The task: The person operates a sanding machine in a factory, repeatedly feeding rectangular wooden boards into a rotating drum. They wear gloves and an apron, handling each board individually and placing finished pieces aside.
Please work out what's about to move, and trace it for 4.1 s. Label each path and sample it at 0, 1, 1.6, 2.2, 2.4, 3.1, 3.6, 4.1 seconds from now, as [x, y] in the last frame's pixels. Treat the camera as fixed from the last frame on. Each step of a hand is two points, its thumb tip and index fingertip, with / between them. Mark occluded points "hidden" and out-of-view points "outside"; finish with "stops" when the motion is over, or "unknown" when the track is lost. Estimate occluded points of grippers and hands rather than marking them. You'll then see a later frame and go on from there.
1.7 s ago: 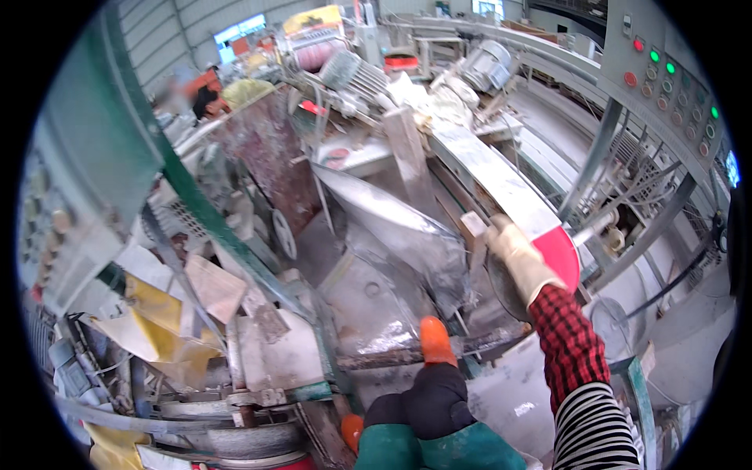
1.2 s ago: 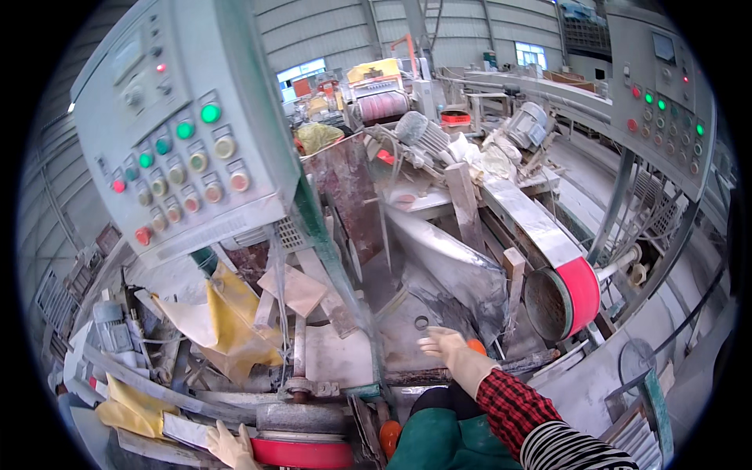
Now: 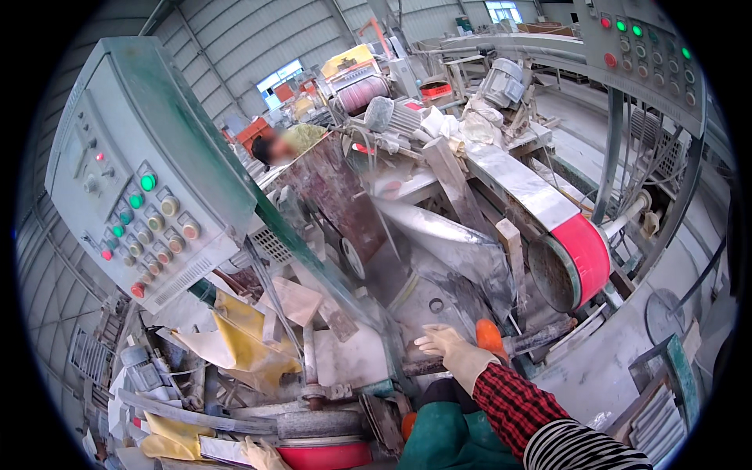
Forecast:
white rectangular tile: [240, 452] [426, 307] [559, 222] [560, 223] [536, 226] stops
left hand: [264, 442]/[248, 438] [414, 360]/[404, 325] [259, 452]/[246, 449] [263, 446]/[248, 441] [269, 440]/[250, 431] [261, 435]/[254, 436] [266, 432]/[260, 435] [269, 430]/[264, 432]
right hand: [425, 329]/[422, 328] [420, 328]/[425, 312] [560, 231]/[575, 219] [538, 237]/[544, 230] [451, 285]/[454, 273] [436, 337]/[434, 324] [443, 327]/[441, 314] [443, 329]/[440, 319]

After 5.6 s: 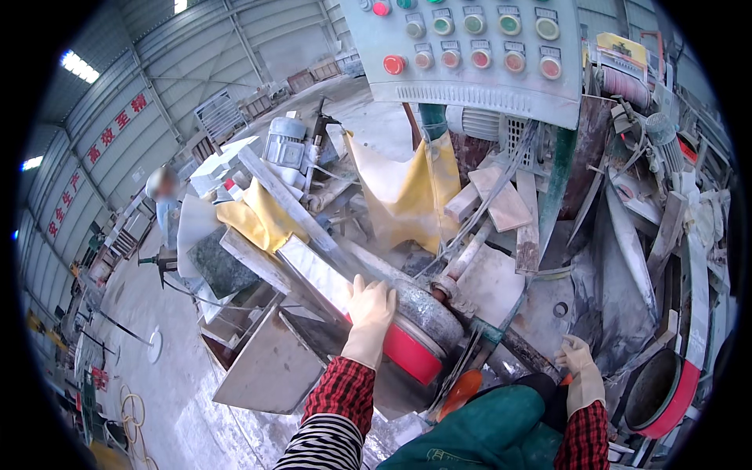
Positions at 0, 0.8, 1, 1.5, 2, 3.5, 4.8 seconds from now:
white rectangular tile: hidden hidden hidden hidden hidden [381, 321] [400, 330]
left hand: [392, 293]/[386, 287] [399, 297]/[393, 288] [401, 298]/[396, 289] [407, 301]/[399, 295] [412, 306]/[404, 294] [432, 320]/[424, 302] [447, 338]/[442, 310]

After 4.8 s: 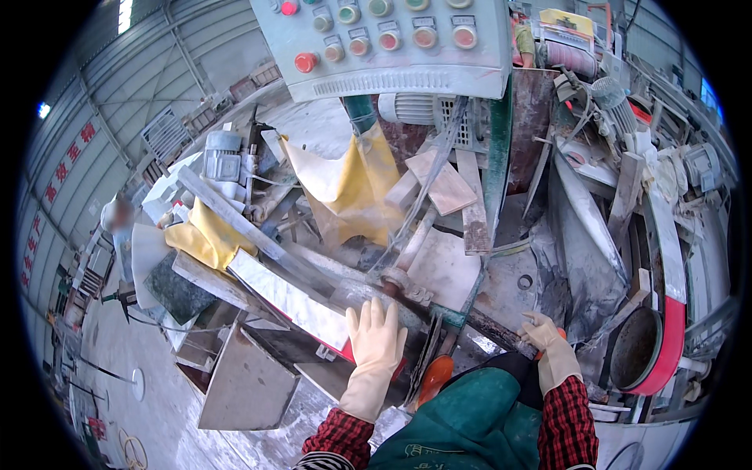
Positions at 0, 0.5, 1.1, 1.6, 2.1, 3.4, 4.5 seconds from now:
white rectangular tile: [350, 331] [366, 338] [367, 334] [384, 302] [565, 288] [686, 293] [686, 293]
white rectangular tile: [315, 317] [315, 317] [315, 317] [315, 317] hidden [421, 293] [675, 326]
left hand: [403, 331]/[393, 304] [407, 340]/[400, 314] [366, 341]/[354, 315] [405, 338]/[415, 332] [420, 318]/[425, 272] [400, 307]/[389, 269] [309, 300]/[297, 286]
right hand: [523, 325]/[522, 314] [521, 324]/[520, 314] [520, 322]/[519, 311] [463, 318]/[453, 308] [548, 288]/[546, 281] [523, 290]/[521, 276] [666, 338]/[669, 340]

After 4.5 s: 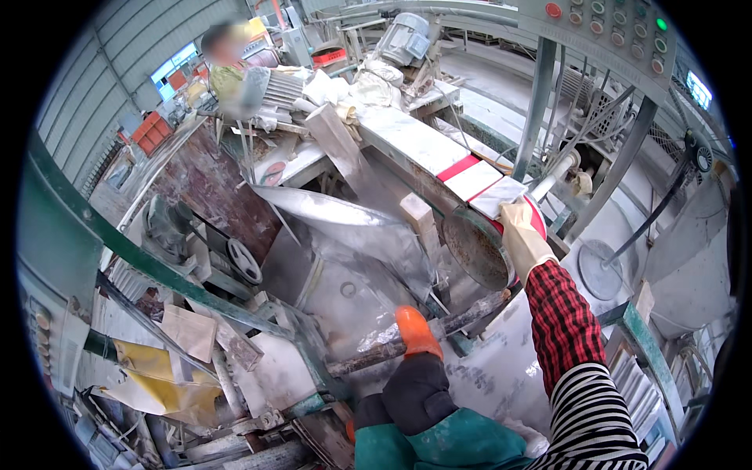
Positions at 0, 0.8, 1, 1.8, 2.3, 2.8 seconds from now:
white rectangular tile: [498, 196] [489, 188] [486, 188] [478, 182] stops
right hand: [503, 205]/[509, 199] [487, 213]/[489, 201] [481, 212]/[482, 201] [307, 340]/[304, 331] [340, 335]/[340, 327] [324, 344]/[322, 340]

